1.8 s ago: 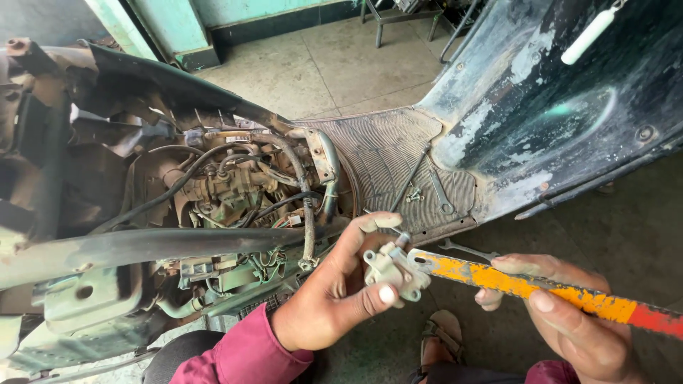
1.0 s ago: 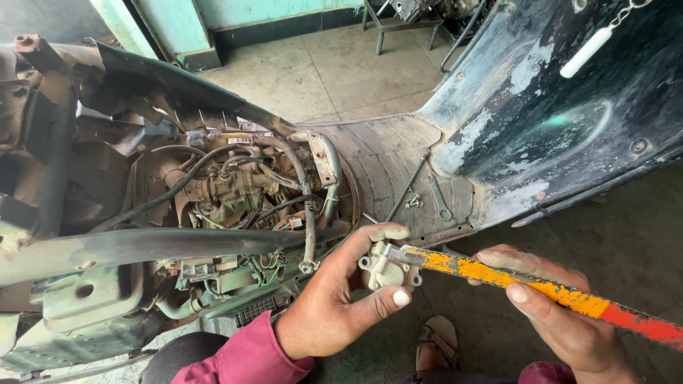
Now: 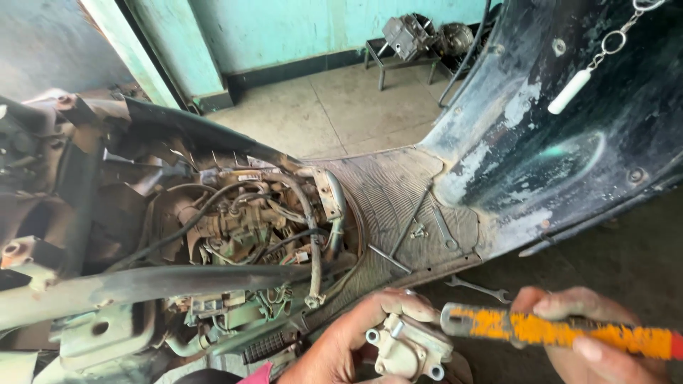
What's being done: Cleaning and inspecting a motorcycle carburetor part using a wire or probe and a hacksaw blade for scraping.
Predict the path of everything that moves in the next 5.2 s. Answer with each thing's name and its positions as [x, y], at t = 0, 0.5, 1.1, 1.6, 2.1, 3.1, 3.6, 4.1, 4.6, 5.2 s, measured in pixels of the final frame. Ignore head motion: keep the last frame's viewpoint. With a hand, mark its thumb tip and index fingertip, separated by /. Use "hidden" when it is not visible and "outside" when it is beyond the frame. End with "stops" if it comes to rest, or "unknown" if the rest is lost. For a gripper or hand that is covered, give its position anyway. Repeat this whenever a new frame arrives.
small grey metal fuel valve: [409, 348] [397, 323] [400, 323] [393, 324] [396, 332] [418, 341] [413, 341] [416, 340] [402, 334] [419, 329]
orange and red hacksaw blade: [598, 335] [586, 340] [565, 344] [571, 338] [565, 351] [602, 350] [599, 353] [611, 359] [635, 344] [630, 299]
left hand: [411, 369]/[427, 316] [412, 367]/[400, 264] [417, 364]/[408, 268] [406, 366]/[412, 300] [401, 371]/[416, 301] [415, 376]/[430, 311] [400, 362]/[430, 311] [402, 345]/[430, 314] [417, 360]/[417, 306] [392, 347]/[419, 298]
right hand: [585, 343]/[549, 307] [558, 350]/[533, 315] [533, 346]/[508, 314] [535, 339]/[513, 310] [531, 346]/[506, 326] [464, 330]/[460, 320] [469, 327]/[466, 321] [471, 326]/[467, 320] [457, 317]/[456, 308] [468, 310]/[463, 303]

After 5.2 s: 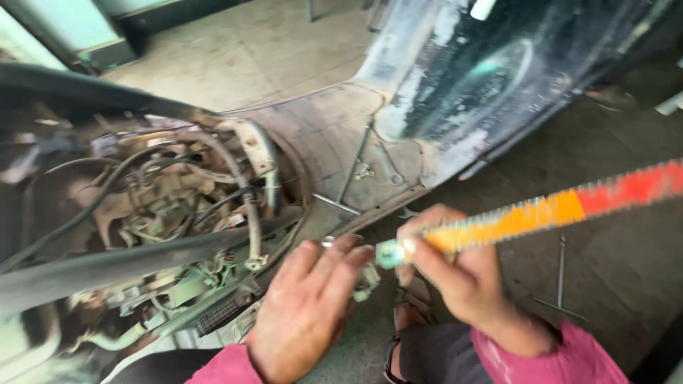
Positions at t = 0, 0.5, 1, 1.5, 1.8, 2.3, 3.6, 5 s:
small grey metal fuel valve: [363, 277] [352, 285] [322, 290] [307, 276] [312, 279] [301, 270] hidden [345, 298]
orange and red hacksaw blade: [555, 209] [557, 248] [544, 261] [507, 224] [514, 216] [534, 230] [513, 228] [548, 301]
left hand: [339, 299]/[359, 246] [345, 306]/[351, 252] [332, 298]/[317, 255] [296, 263]/[299, 235] [301, 273]/[316, 254] [290, 257]/[295, 240] [279, 242]/[285, 247] [364, 327]/[367, 269]
right hand: [409, 248]/[404, 242] [408, 256]/[404, 249] [383, 262]/[380, 253] [380, 262]/[369, 261] [393, 264]/[379, 270] [402, 261]/[391, 256] [390, 268]/[384, 266] [405, 277]/[396, 267]

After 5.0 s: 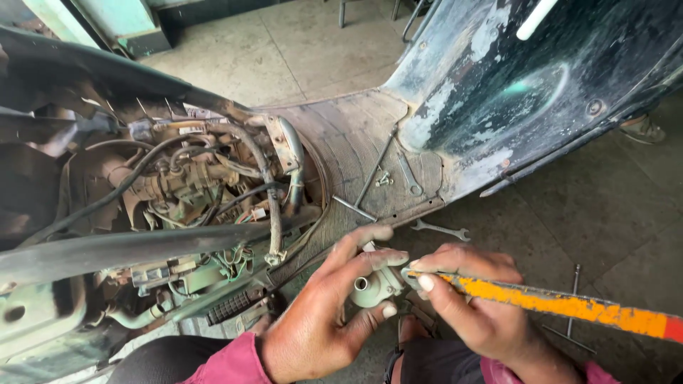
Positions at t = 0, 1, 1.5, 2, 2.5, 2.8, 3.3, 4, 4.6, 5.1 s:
small grey metal fuel valve: [376, 284] [394, 299] [384, 293] [372, 275] [369, 275] [379, 278] [375, 275] [384, 280] [386, 285] [390, 293]
orange and red hacksaw blade: [582, 308] [611, 290] [606, 305] [555, 319] [566, 307] [575, 291] [555, 305] [568, 319] [551, 308] [554, 305]
left hand: [391, 314]/[401, 258] [365, 310]/[420, 253] [377, 322]/[397, 240] [387, 315]/[386, 236] [389, 304]/[392, 255] [391, 310]/[396, 252] [386, 305]/[398, 243] [377, 308]/[392, 245] [374, 310]/[386, 248] [382, 322]/[391, 266]
right hand: [434, 272]/[425, 261] [429, 264]/[424, 253] [463, 245]/[456, 235] [462, 278]/[453, 258] [433, 272]/[419, 261] [436, 261]/[424, 255] [427, 276]/[418, 262] [427, 269]/[419, 257] [422, 283]/[420, 272] [416, 295]/[420, 287]

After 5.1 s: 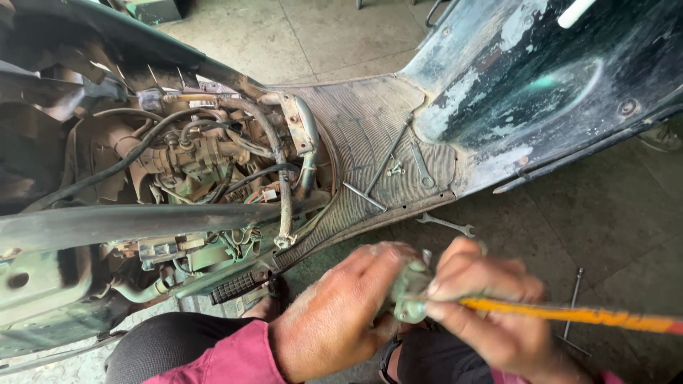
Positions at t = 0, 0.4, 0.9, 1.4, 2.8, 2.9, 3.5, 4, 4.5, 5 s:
small grey metal fuel valve: [411, 290] [410, 285] [417, 292] [402, 270] [368, 258] [371, 256] [398, 260] [403, 293] [406, 301] [397, 297]
orange and red hacksaw blade: [592, 316] [592, 280] [604, 280] [607, 265] [559, 298] [557, 297] [570, 282] [496, 328] [469, 333] [472, 317]
left hand: [400, 320]/[414, 262] [393, 314]/[413, 251] [413, 334]/[433, 258] [404, 291]/[417, 246] [337, 208]/[380, 220] [340, 210]/[385, 225] [366, 231]/[406, 216] [376, 256]/[416, 268] [383, 259]/[417, 280] [368, 251]/[408, 274]
right hand: [439, 294]/[444, 287] [450, 269]/[457, 261] [492, 225]/[490, 216] [492, 226]/[471, 218] [468, 251]/[453, 213] [467, 250]/[452, 213] [484, 264]/[480, 235] [460, 319]/[467, 286] [434, 292]/[439, 283] [477, 336]/[468, 295]

